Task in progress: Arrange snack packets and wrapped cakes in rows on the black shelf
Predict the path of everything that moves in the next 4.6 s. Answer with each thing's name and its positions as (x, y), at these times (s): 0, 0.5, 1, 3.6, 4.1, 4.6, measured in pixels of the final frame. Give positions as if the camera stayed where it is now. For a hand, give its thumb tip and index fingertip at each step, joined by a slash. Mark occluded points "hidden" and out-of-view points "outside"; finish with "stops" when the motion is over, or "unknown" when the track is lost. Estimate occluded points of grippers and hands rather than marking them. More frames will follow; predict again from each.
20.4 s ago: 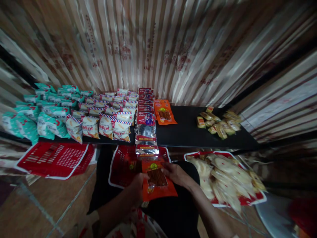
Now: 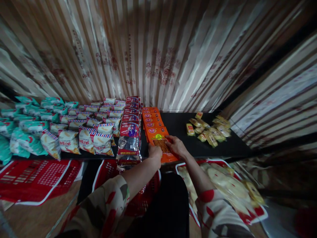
orange snack packet: hidden hidden hidden (123, 187) (131, 197) (156, 220)
right hand: (166, 142)/(166, 137) (166, 141)/(166, 137) (166, 141)/(166, 137) (120, 193)/(121, 189) (131, 183)/(132, 190) (157, 199)/(154, 190)

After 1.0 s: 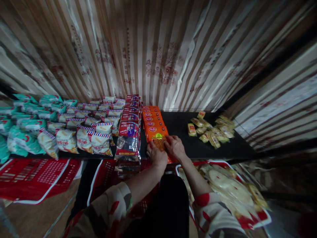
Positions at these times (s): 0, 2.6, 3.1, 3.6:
orange snack packet: hidden (122, 187) (129, 198) (154, 224)
right hand: (166, 141)/(167, 137) (118, 193)/(120, 189) (130, 184)/(131, 190) (155, 202)/(153, 192)

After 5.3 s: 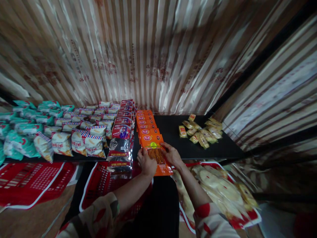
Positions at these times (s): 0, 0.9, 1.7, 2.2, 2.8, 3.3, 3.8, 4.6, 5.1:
orange snack packet: (156, 155) (157, 157) (153, 153) (152, 154) (150, 155) (151, 156) (152, 157) (151, 158) (149, 160)
right hand: (162, 150)/(160, 145) (149, 138)/(150, 129) (138, 130)/(137, 125) (138, 129)/(137, 124) (137, 128)/(137, 124) (159, 121)/(159, 119) unknown

